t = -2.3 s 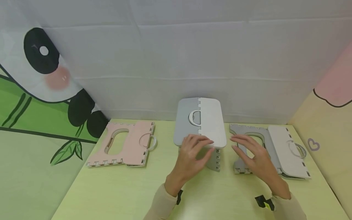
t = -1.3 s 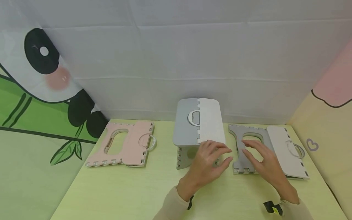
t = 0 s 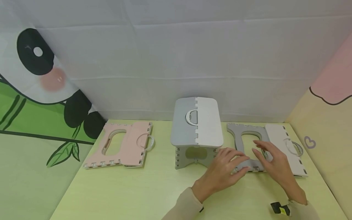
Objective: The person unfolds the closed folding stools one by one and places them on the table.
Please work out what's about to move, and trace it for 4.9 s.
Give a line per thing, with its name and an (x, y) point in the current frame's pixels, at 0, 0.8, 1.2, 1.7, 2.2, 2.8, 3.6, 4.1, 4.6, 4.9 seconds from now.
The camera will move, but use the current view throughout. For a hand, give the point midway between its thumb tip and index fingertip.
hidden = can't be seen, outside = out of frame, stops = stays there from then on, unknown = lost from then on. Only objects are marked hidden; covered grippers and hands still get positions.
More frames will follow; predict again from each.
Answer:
left hand: (243, 164) (245, 164) (246, 164) (249, 164) (252, 163) (255, 164) (257, 166) (256, 167) (253, 166) (253, 165)
right hand: (249, 147) (255, 146) (258, 145) (262, 144) (266, 144) (271, 145) (278, 145) (282, 146) (280, 146) (278, 147)

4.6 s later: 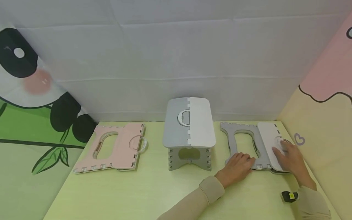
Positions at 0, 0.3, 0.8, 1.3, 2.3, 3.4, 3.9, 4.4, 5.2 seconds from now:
grey and white folding stool: (259, 146) (259, 146) (259, 148) (258, 150) (257, 154) stops
left hand: (247, 164) (247, 164) (246, 166) (244, 167) (243, 171) (249, 172) stops
right hand: (272, 144) (270, 145) (269, 146) (269, 148) (272, 152) (284, 149) (282, 150) stops

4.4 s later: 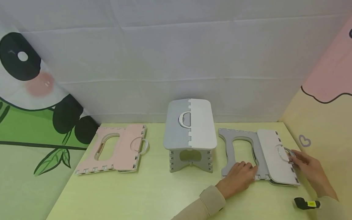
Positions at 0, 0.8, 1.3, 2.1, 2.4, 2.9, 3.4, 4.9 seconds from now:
grey and white folding stool: (260, 156) (260, 156) (261, 156) (263, 156) (265, 156) (266, 157) (269, 157) (274, 156)
left hand: (250, 173) (250, 174) (251, 175) (253, 175) (253, 176) (254, 177) (255, 177) (258, 178)
right hand: (286, 154) (284, 153) (290, 153) (297, 151) (299, 151) (302, 150) (306, 148) (310, 143)

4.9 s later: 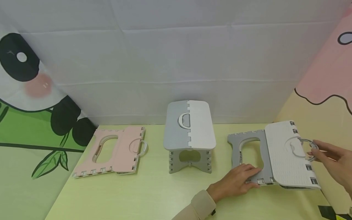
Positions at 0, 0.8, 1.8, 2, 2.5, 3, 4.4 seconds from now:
right hand: (304, 142) (307, 143) (306, 139) (305, 139) (305, 137) (303, 135) (295, 130)

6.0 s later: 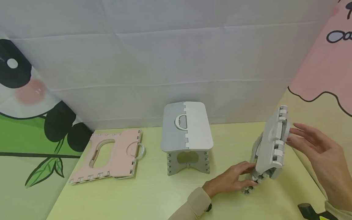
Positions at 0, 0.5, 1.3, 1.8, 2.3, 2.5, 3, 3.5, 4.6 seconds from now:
right hand: (287, 133) (283, 143) (276, 154) (273, 161) (267, 166) (266, 168) (263, 170) (259, 172) (255, 175)

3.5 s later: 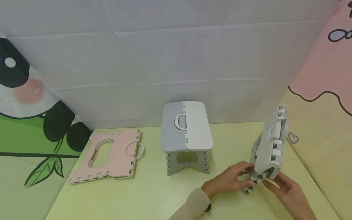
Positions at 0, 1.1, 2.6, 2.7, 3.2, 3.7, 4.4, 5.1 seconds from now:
left hand: (251, 175) (251, 175) (249, 176) (249, 175) (246, 174) (245, 174) (243, 173) (240, 173)
right hand: (258, 172) (254, 175) (253, 174) (253, 174) (253, 175) (254, 179) (257, 182) (261, 184)

